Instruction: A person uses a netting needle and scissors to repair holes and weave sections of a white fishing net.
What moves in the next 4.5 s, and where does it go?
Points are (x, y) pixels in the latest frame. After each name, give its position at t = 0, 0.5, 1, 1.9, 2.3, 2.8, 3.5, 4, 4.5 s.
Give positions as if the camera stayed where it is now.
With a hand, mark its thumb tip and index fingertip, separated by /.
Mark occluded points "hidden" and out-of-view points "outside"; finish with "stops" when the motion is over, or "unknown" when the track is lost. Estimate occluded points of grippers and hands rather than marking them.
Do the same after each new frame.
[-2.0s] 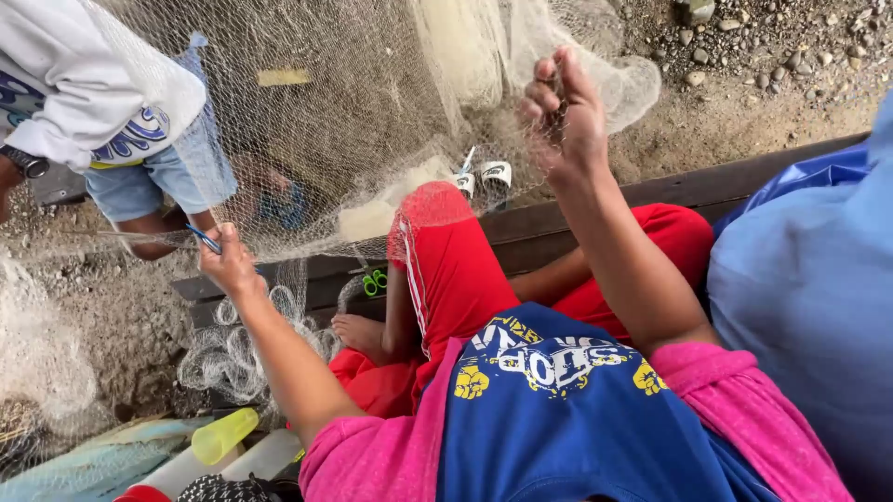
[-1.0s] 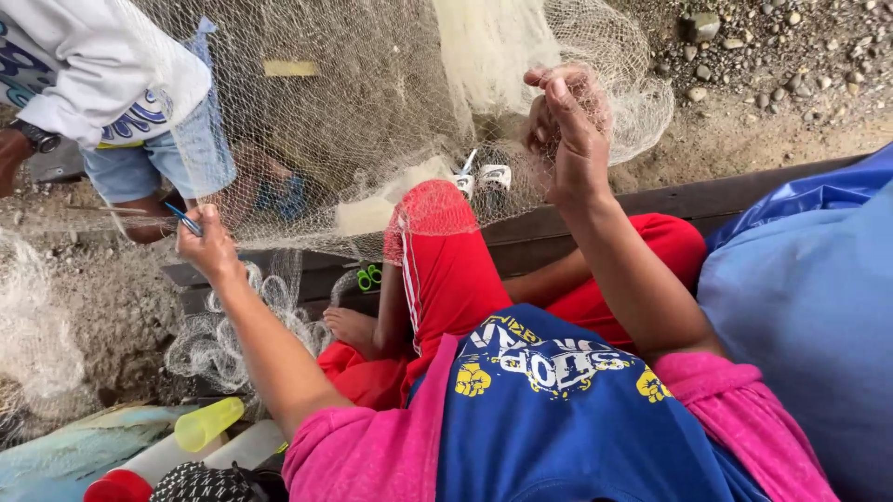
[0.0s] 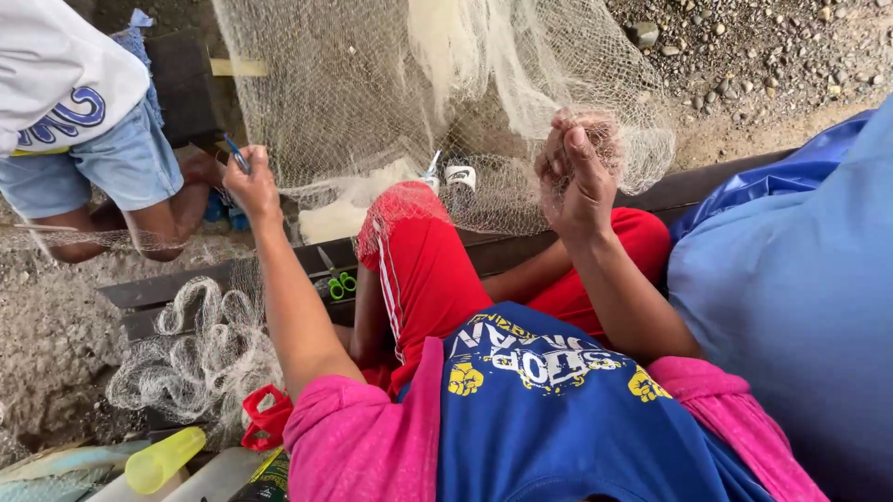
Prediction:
white fishing net: (446, 112) (470, 126) (510, 123) (515, 114) (530, 110) (538, 114) stops
blue netting needle: (239, 156) (260, 158) hidden hidden (287, 270) (480, 213) (491, 213) (491, 221) (479, 209)
green-handled scissors: (338, 279) (338, 279) (332, 272) (331, 274) (296, 258) (495, 195) (501, 188) (497, 189) (485, 181)
left hand: (259, 151)/(261, 150) (282, 150)/(284, 152) (347, 280)/(333, 283) (340, 289)/(329, 290) (312, 274)/(294, 258) (464, 207)/(482, 169) (462, 201)/(487, 168) (460, 210)/(486, 178) (462, 207)/(474, 164)
right hand: (575, 130)/(551, 127) (543, 189)/(536, 179) (544, 150)/(535, 142) (592, 137)/(572, 136) (619, 130)/(609, 125) (582, 166)/(568, 151) (562, 164)/(543, 162) (569, 150)/(546, 147) (604, 151)/(590, 141)

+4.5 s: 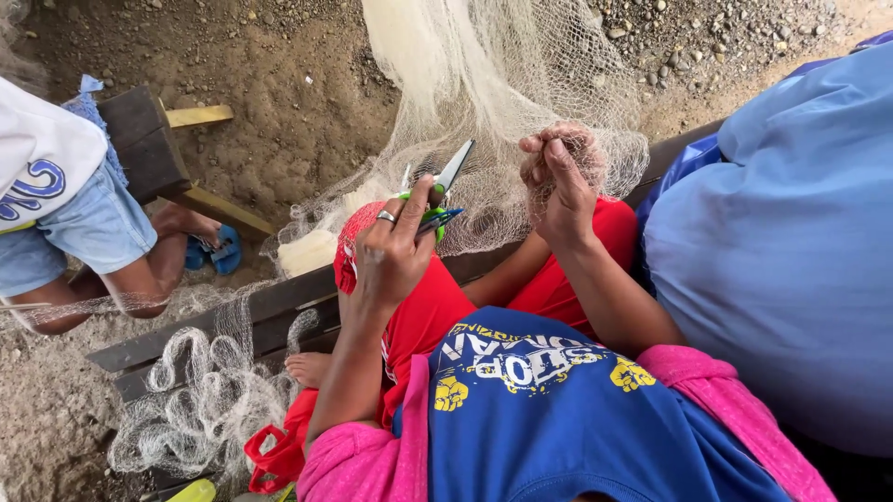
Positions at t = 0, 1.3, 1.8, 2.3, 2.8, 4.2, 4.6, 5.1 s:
white fishing net: (486, 119) (468, 109) (505, 102) (506, 97) (498, 113) (476, 113) (475, 120) (479, 122)
blue netting needle: (441, 219) (294, 228) (504, 164) (511, 160) (521, 170) (390, 187) (422, 180) (471, 193)
green-handled scissors: (437, 192) (313, 333) stops
left hand: (425, 218)/(427, 176) (307, 256)/(298, 238) (480, 174)/(491, 154) (484, 169)/(501, 152) (494, 172)/(497, 164) (428, 176)/(428, 188) (447, 182)/(424, 153) (446, 205)/(461, 186)
right hand: (554, 143)/(541, 135) (517, 142)/(502, 151) (560, 152)/(547, 147) (550, 152)/(534, 140) (517, 169)/(509, 176) (513, 161)/(501, 156) (507, 196)/(491, 180) (531, 191)/(509, 187)

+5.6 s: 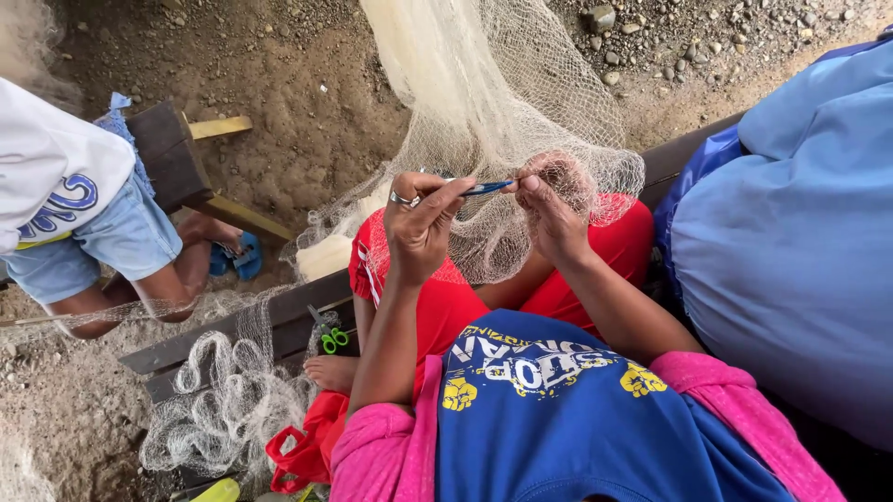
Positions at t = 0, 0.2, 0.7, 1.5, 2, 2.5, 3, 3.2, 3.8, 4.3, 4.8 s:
white fishing net: (491, 119) (488, 119) (491, 115) (491, 112) (495, 111) (498, 110) (500, 106) (503, 92) (490, 95) (491, 107) (497, 104)
blue netting needle: (481, 188) (488, 186) (489, 184) (487, 181) (503, 184) (523, 174) (546, 184) (540, 182) (601, 236) (578, 217) (588, 267)
left hand: (459, 195)/(470, 181) (465, 191)/(469, 180) (466, 191)/(472, 180) (465, 189)/(471, 181) (479, 191)/(485, 182) (496, 183)/(501, 175) (525, 186)/(530, 166) (531, 184)/(523, 172) (571, 217)/(572, 216) (560, 231)/(565, 204) (563, 270)/(581, 253)
right hand: (533, 189)/(516, 183) (527, 191)/(514, 182) (526, 188)/(521, 186) (533, 190)/(532, 176) (530, 179)/(523, 171) (522, 184)/(544, 151) (523, 192)/(538, 148) (524, 188)/(524, 162) (522, 167)/(520, 155) (522, 156)/(542, 112) (525, 166)/(536, 109)

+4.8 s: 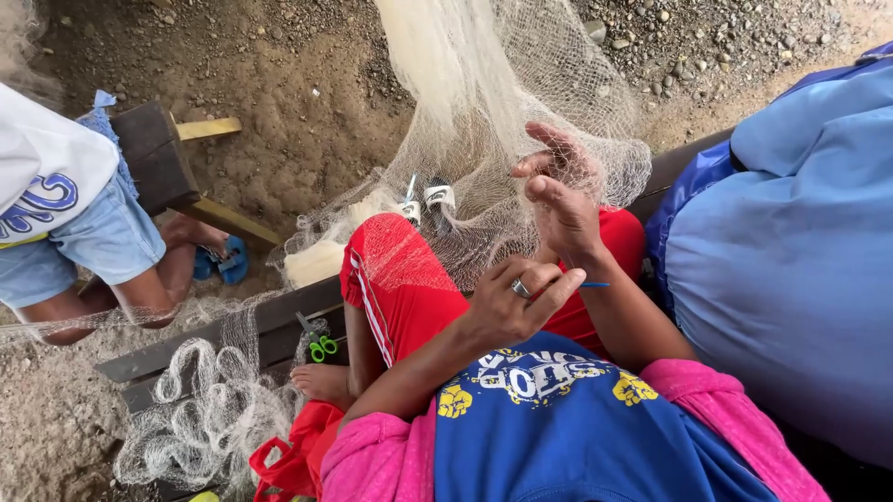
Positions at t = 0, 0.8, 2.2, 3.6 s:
white fishing net: (495, 119) (488, 115) (474, 123) (488, 145)
blue netting needle: (586, 284) (544, 304) (508, 303) (480, 208)
left hand: (562, 287)/(580, 270) (519, 305)/(544, 295) (498, 306)/(510, 298) (453, 210)/(465, 203)
right hand: (523, 181)/(534, 125) (513, 175)/(521, 169) (499, 169)/(518, 125) (503, 202)/(523, 121)

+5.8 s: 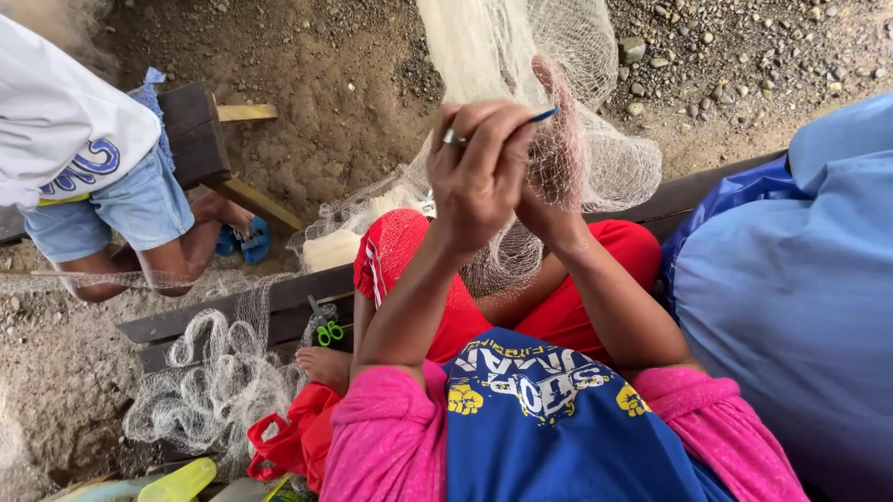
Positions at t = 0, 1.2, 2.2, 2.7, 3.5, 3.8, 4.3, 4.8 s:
white fishing net: (537, 98) (510, 141) (461, 160) (484, 150) (513, 139) (514, 137) (513, 132) (509, 127)
blue netting needle: (539, 117) (432, 172) (380, 326) (415, 290) (493, 208) (488, 210) (491, 211) (496, 206)
left hand: (533, 131)/(528, 109) (450, 175)/(466, 178) (382, 337)/(386, 309) (436, 293)/(446, 264) (479, 216)/(486, 208) (476, 216)/(480, 212) (480, 218)/(482, 217) (521, 202)/(524, 202)
right hand: (531, 130)/(504, 126) (534, 189)/(524, 180) (451, 209)/(464, 137) (504, 194)/(526, 139) (505, 208)/(540, 129) (500, 209)/(524, 142) (496, 212)/(533, 131) (512, 186)/(549, 130)

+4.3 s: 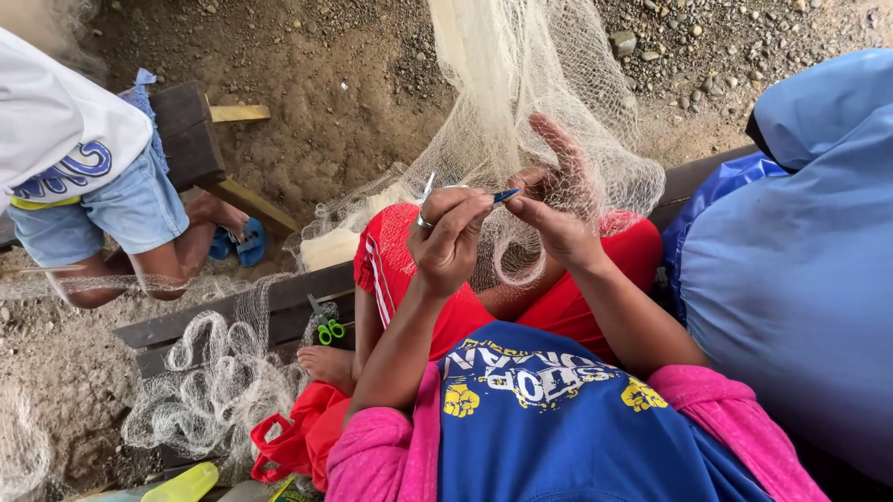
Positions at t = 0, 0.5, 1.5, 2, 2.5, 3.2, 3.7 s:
white fishing net: (519, 119) (513, 115) (503, 126) (498, 128) (498, 131) (505, 126) (514, 121)
blue netting needle: (501, 197) (507, 190) (557, 317) (552, 323) (547, 322) (500, 189) (496, 191)
left hand: (489, 203)/(492, 202) (532, 185)/(535, 184) (568, 324)/(583, 327) (549, 320)/(560, 316) (544, 320)/(554, 315) (481, 200)/(495, 185) (477, 198)/(499, 186)
right hand: (503, 199)/(538, 118) (518, 173)/(554, 117) (523, 178)/(527, 165) (523, 177)/(530, 172) (528, 178)/(532, 175) (521, 190)/(543, 122) (519, 190)/(555, 112)

